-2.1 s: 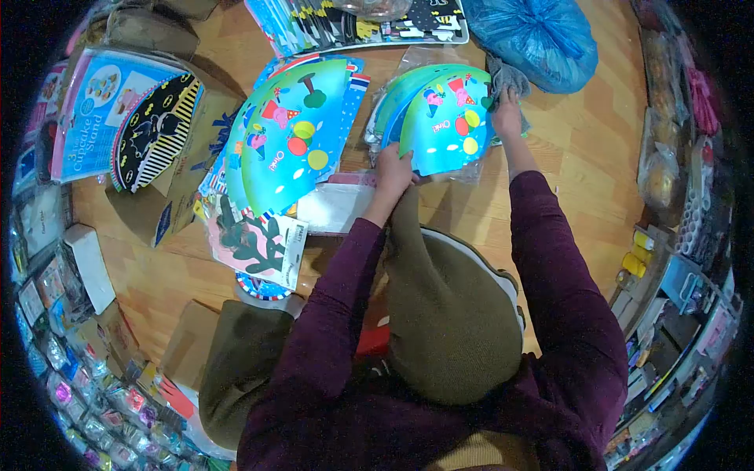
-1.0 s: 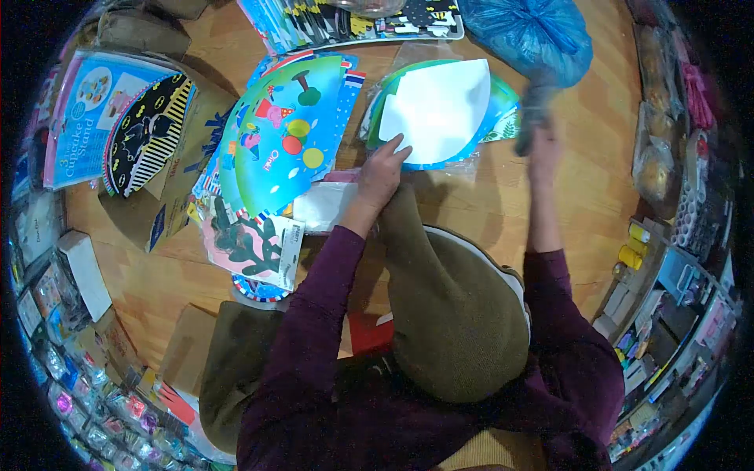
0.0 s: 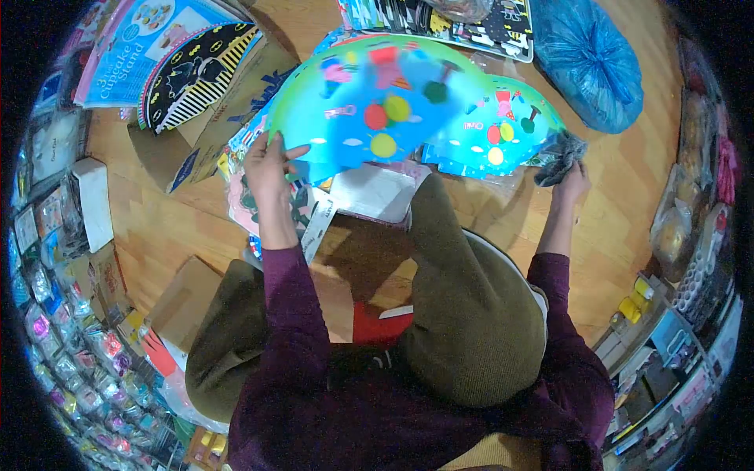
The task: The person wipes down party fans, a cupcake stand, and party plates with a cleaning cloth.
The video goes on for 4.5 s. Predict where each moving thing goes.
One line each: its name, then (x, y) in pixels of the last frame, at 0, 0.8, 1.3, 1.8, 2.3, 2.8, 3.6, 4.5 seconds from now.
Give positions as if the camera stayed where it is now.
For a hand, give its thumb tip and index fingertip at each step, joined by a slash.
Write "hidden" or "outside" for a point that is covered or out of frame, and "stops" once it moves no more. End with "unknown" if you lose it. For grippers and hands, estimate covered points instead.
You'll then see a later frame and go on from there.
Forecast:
grey cleaning cloth: (558, 155) (530, 120) (503, 113) (448, 113) (553, 108) (444, 124) (598, 147) (564, 147)
green and blue Peppa Pig party fan: (371, 104) (348, 108) (348, 108) (348, 108) (348, 108) (348, 108) (348, 108) hidden
green and blue Peppa Pig party fan: (495, 127) (489, 125) (495, 128) (496, 127) (485, 130) (494, 124) (490, 117) (413, 100)
left hand: (277, 133)/(282, 129) (431, 154)/(418, 137) (436, 142)/(428, 136) (433, 150)/(429, 147) (433, 152)/(430, 148) (423, 154)/(420, 144) (439, 152)/(447, 143) (299, 133)/(298, 128)
right hand: (573, 158)/(573, 152) (533, 140)/(540, 130) (494, 145)/(501, 129) (452, 152)/(452, 124) (547, 126)/(555, 113) (464, 158)/(455, 136) (584, 162)/(588, 149) (573, 155)/(573, 143)

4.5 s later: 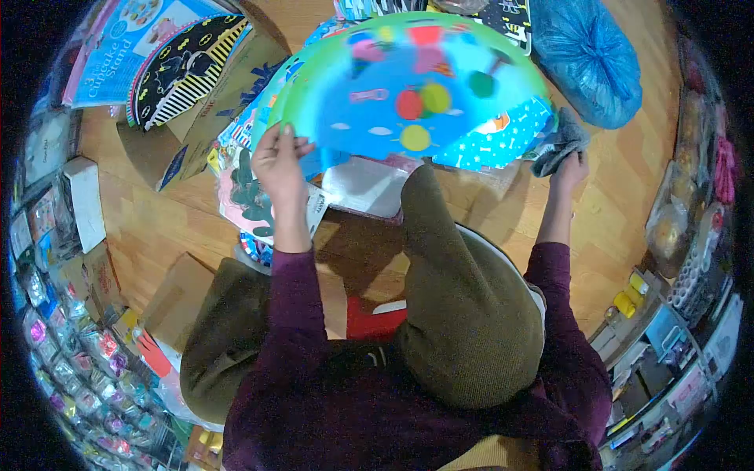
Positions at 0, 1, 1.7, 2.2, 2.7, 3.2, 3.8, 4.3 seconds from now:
grey cleaning cloth: (561, 141) (524, 115) (511, 116) (514, 123) (462, 113) (466, 118) (461, 118) (541, 105)
green and blue Peppa Pig party fan: (406, 92) (330, 102) stops
blue puppy party fan: (495, 137) (483, 122) (483, 120) (483, 121) (501, 125) (498, 131) (494, 133) (483, 147)
left hand: (289, 127)/(288, 121) (441, 147)/(427, 123) (436, 140)/(414, 122) (436, 139)/(428, 135) (429, 144)/(426, 145) (441, 148)/(438, 152) (434, 142)/(432, 140) (444, 154)/(442, 146)
right hand: (570, 150)/(571, 138) (520, 132)/(524, 124) (507, 137)/(511, 127) (516, 135)/(523, 127) (454, 146)/(454, 125) (454, 145)/(456, 125) (450, 142)/(455, 120) (527, 126)/(537, 109)

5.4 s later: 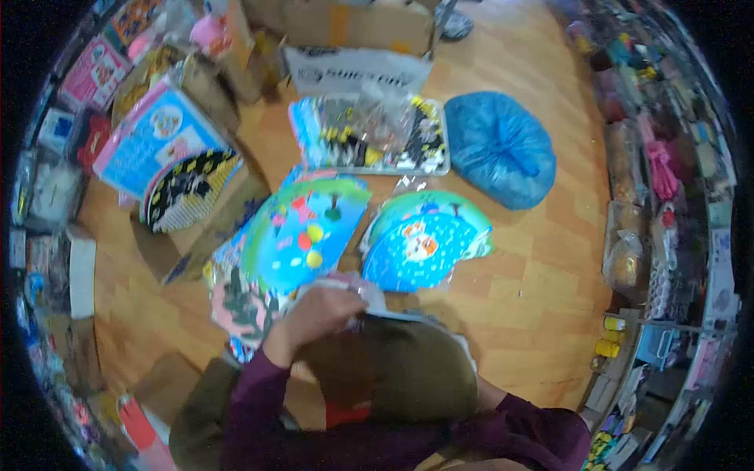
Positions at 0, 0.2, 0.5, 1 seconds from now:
blue puppy party fan: (401, 318) (355, 290) (303, 245) (285, 236)
left hand: (349, 315)/(358, 309) (273, 296)/(276, 289) (252, 283)/(257, 284) (281, 273)/(282, 263)
right hand: (446, 356)/(438, 351) (454, 351)/(447, 351) (445, 297)/(438, 302) (430, 307)/(423, 309)

